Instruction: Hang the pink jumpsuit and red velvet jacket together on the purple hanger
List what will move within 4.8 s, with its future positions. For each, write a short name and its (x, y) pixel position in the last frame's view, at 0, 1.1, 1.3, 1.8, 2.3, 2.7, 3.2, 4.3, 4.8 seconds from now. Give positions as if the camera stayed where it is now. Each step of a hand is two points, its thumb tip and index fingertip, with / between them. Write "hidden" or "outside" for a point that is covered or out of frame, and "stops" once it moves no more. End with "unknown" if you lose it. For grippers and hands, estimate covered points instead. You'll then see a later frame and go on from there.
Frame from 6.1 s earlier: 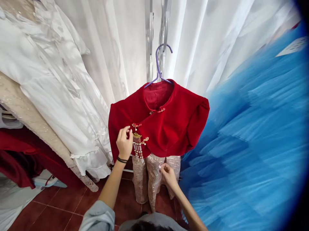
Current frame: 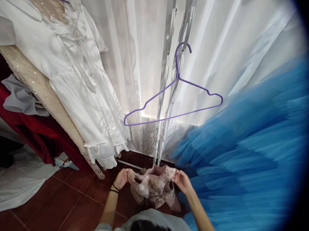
pink floral jumpsuit: (154, 187) (156, 163) (159, 163) (172, 152) (167, 147) (166, 150) (165, 150) (163, 147) (163, 147)
purple hanger: (178, 82) (178, 82) (175, 82) (169, 80) (166, 80) (172, 81) (174, 82) stops
left hand: (131, 169)/(133, 172) (136, 121)/(134, 113) (133, 118)/(131, 113) (128, 105)/(123, 104) unknown
right hand: (175, 172)/(175, 175) (191, 139)/(193, 132) (202, 134)/(201, 128) (219, 109)/(216, 104) (204, 107)/(212, 111) (212, 115)/(203, 104) (210, 101)/(206, 103) (210, 133)/(220, 121) unknown

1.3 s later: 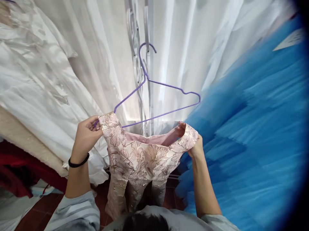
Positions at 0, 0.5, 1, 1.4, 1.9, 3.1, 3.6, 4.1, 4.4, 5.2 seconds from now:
pink floral jumpsuit: (145, 170) (157, 155) (152, 151) (150, 154) (148, 156) (147, 151) stops
red velvet jacket: hidden hidden hidden hidden hidden hidden hidden (153, 194) (162, 137) (195, 125)
purple hanger: (147, 83) (142, 82) (140, 82) (144, 83) stops
left hand: (110, 127)/(107, 122) (103, 113)/(98, 113) unknown
right hand: (182, 131)/(181, 124) (193, 105)/(191, 100) (179, 105)/(187, 108) (187, 111)/(178, 102) (182, 98)/(180, 101) (189, 129)/(195, 117) unknown

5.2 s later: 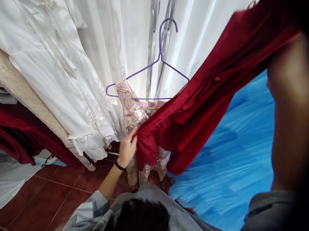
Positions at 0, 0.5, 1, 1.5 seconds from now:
red velvet jacket: (198, 109) (148, 137) (117, 165) (89, 156)
left hand: (136, 136)/(139, 129) (112, 109)/(113, 109) unknown

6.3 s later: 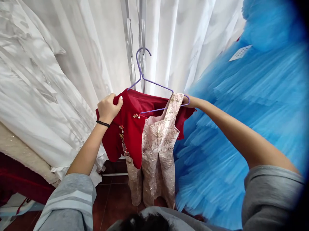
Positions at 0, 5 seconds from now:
red velvet jacket: (133, 125) (149, 121)
left hand: (120, 98)/(117, 102) (131, 114)/(136, 101)

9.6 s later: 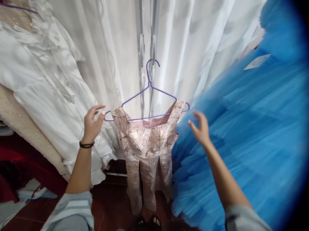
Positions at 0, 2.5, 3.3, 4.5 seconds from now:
pink floral jumpsuit: (148, 151) (142, 183) (146, 150) (155, 149)
left hand: (107, 113)/(106, 107) (122, 174)/(121, 179) (119, 113)/(115, 112) (121, 105)/(121, 105)
right hand: (185, 119)/(188, 111) (164, 167)/(163, 165) (181, 133)/(182, 134) (187, 111)/(182, 106)

